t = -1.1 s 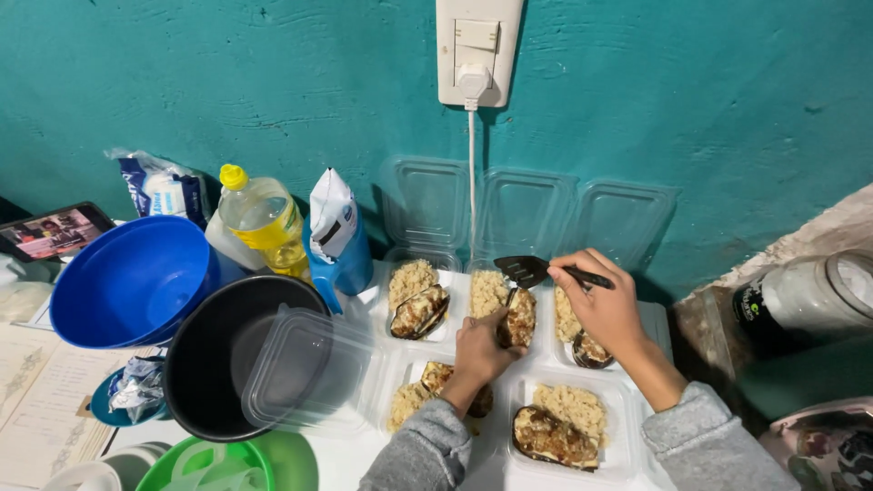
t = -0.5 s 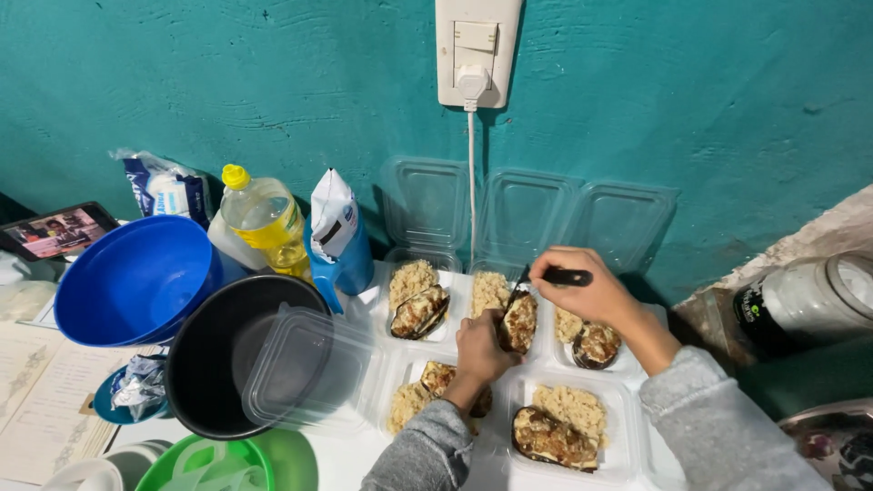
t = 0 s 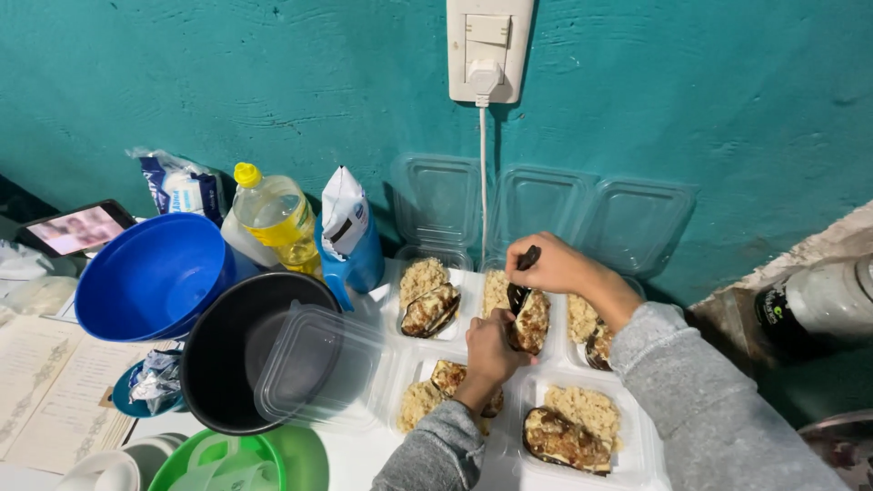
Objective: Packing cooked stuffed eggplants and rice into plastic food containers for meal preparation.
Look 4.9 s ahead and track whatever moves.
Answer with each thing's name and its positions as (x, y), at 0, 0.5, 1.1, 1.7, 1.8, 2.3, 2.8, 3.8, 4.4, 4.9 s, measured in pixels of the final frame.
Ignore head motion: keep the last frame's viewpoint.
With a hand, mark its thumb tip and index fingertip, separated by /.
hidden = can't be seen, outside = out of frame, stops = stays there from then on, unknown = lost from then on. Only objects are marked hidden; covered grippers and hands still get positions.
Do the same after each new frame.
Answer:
black slotted spatula: (521, 277) (530, 285) (535, 282) (535, 278) (532, 279) (531, 273) (526, 275) (531, 283) (620, 273) (641, 303)
left hand: (535, 364)/(509, 316) (536, 365)/(510, 317) (533, 365)/(506, 325) (527, 370)/(511, 341) (526, 368)/(510, 339) (497, 371)/(488, 347) (501, 361)/(487, 348) (504, 370)/(491, 350) (506, 378)/(508, 349) (519, 382)/(506, 342)
right hand: (510, 279)/(514, 278) (521, 287)/(525, 289) (525, 280)/(529, 280) (534, 275)/(535, 276) (531, 274)/(533, 277) (521, 269)/(528, 271) (517, 271)/(521, 271) (527, 278)/(537, 280) (646, 261)/(628, 265) (676, 286)/(661, 292)

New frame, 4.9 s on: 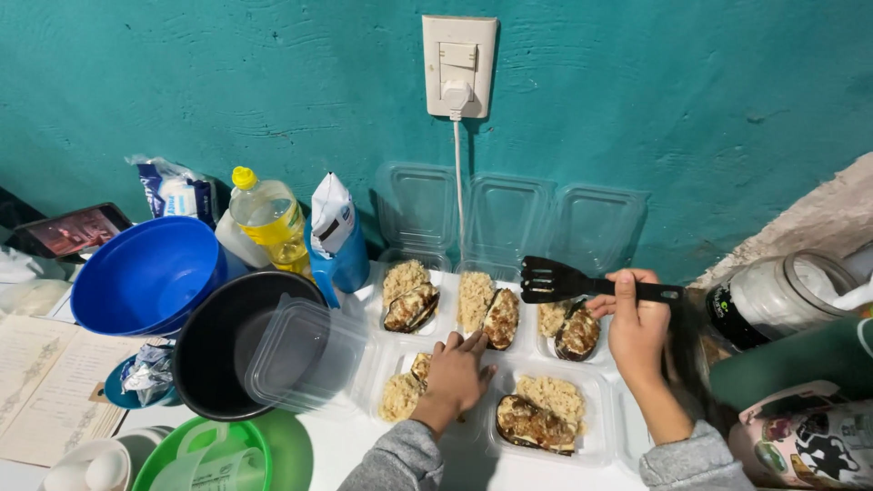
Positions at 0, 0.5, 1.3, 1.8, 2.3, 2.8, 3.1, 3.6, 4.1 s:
black slotted spatula: (595, 285) (699, 321) outside outside stops
left hand: (494, 368)/(483, 332) (443, 391)/(425, 347) outside outside outside outside outside outside outside
right hand: (627, 273)/(616, 280) (815, 339)/(760, 335) outside outside outside outside outside outside outside

